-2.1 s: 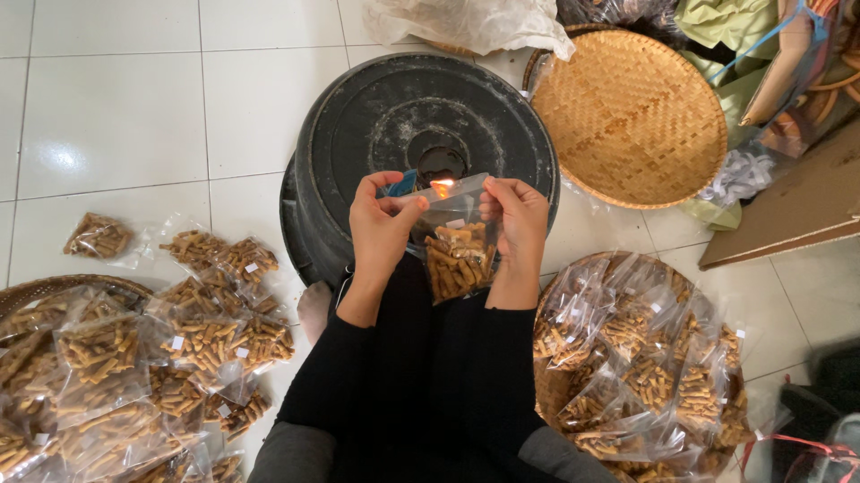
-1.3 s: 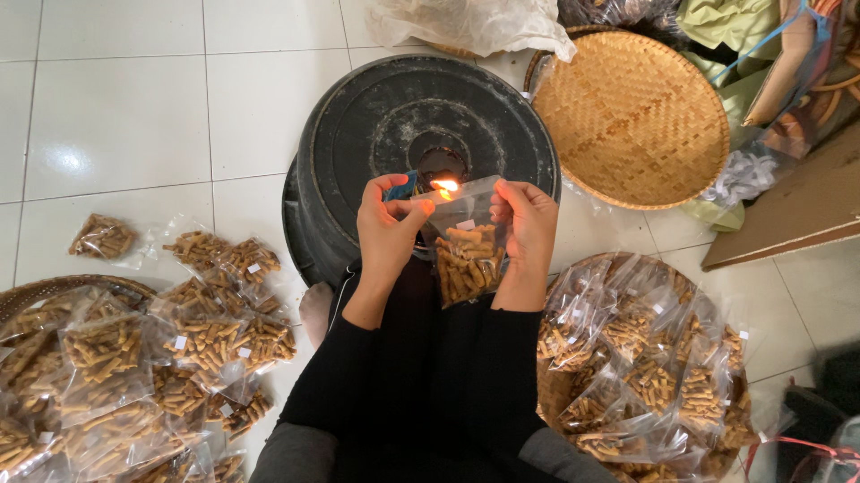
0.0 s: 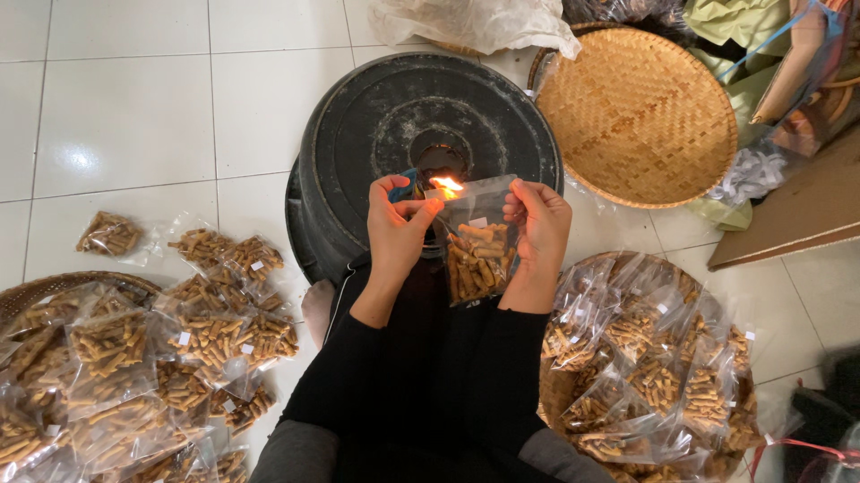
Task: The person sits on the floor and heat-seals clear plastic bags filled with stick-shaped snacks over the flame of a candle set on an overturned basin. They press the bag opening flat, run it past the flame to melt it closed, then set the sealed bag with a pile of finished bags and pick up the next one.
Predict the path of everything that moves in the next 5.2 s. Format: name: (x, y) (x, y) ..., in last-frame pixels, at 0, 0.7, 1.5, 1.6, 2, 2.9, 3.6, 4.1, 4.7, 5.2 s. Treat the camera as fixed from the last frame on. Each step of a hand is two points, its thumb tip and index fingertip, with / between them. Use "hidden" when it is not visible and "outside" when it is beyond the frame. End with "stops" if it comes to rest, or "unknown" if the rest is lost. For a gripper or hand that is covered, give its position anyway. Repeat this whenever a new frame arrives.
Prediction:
clear bag of snack sticks: (478, 252) (484, 251) (490, 253) (490, 253) (488, 252) (470, 251) (447, 259) (429, 294) (451, 328) (446, 333)
left hand: (435, 202)/(405, 183) (442, 199)/(409, 185) (450, 200)/(417, 187) (450, 201)/(418, 187) (446, 201)/(414, 189) (424, 207)/(391, 196) (391, 229)/(358, 223) (376, 264)/(343, 259) (429, 314)/(399, 321) (418, 316)/(388, 325)
right hand: (520, 181)/(518, 186) (526, 182)/(523, 185) (534, 185)/(532, 188) (534, 185)/(532, 188) (532, 183)/(530, 187) (510, 178)/(507, 183) (472, 184)/(469, 187) (466, 231)/(462, 231) (425, 384)/(431, 300) (504, 342)/(513, 284)

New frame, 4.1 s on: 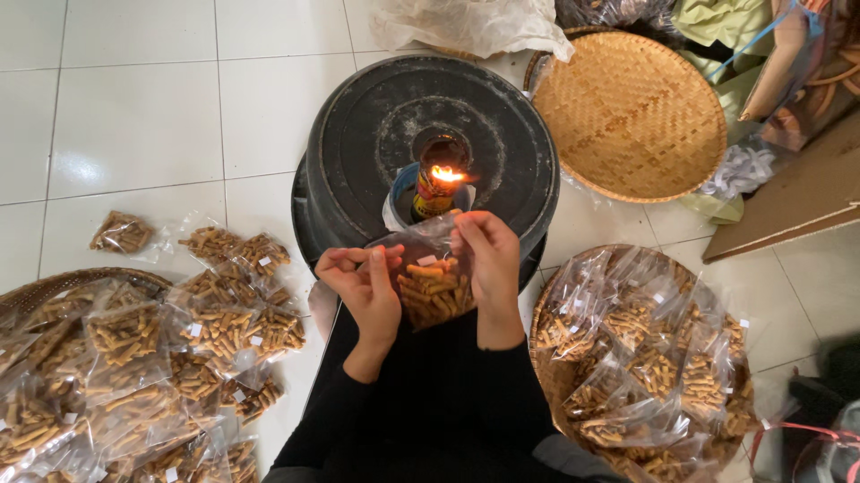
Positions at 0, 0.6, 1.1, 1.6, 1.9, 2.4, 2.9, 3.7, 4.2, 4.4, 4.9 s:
clear bag of snack sticks: (433, 282) (455, 309) (450, 315) (438, 321) (445, 323) (349, 303) hidden hidden hidden hidden hidden
clear bag of snack sticks: (564, 331) (564, 331) (564, 331) (564, 331) (564, 331) (564, 331) (562, 335) (581, 328) (468, 331) (466, 331) (463, 307)
left hand: (382, 253)/(351, 248) (434, 299)/(405, 304) (423, 300)/(395, 307) (426, 312)/(400, 318) (421, 306)/(392, 315) (273, 284)/(242, 305) (109, 292)/(104, 293) (452, 308)/(448, 268) (442, 293)/(457, 262) (440, 282)/(452, 251) (432, 280)/(445, 288)
right hand: (467, 221)/(463, 221) (432, 356)/(436, 281) (506, 317)/(513, 265) (423, 321)/(422, 306) (452, 308)/(455, 299) (584, 273)/(581, 276) (582, 305)/(592, 313) (613, 331)/(621, 325) (538, 334)/(480, 280) (527, 332)/(473, 272) (484, 352)/(500, 291)

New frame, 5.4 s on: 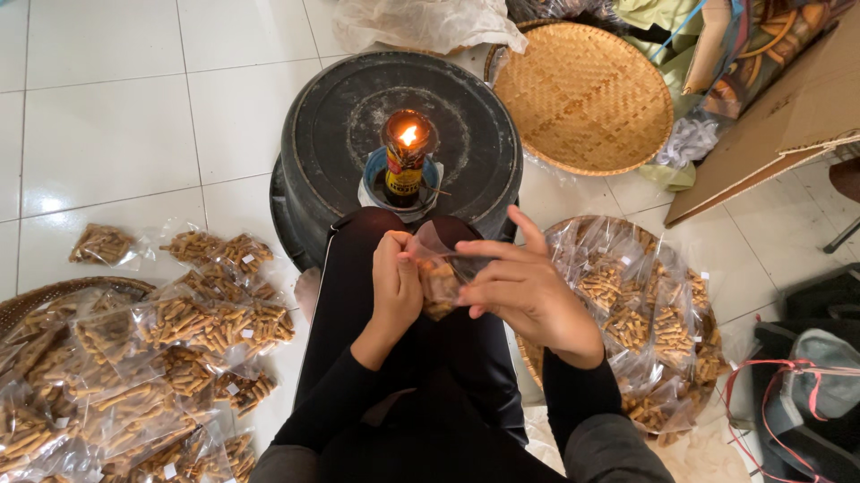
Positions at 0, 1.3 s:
left hand: (406, 254)/(416, 253) (416, 248)/(425, 228)
right hand: (470, 311)/(470, 304) (468, 264)/(420, 248)

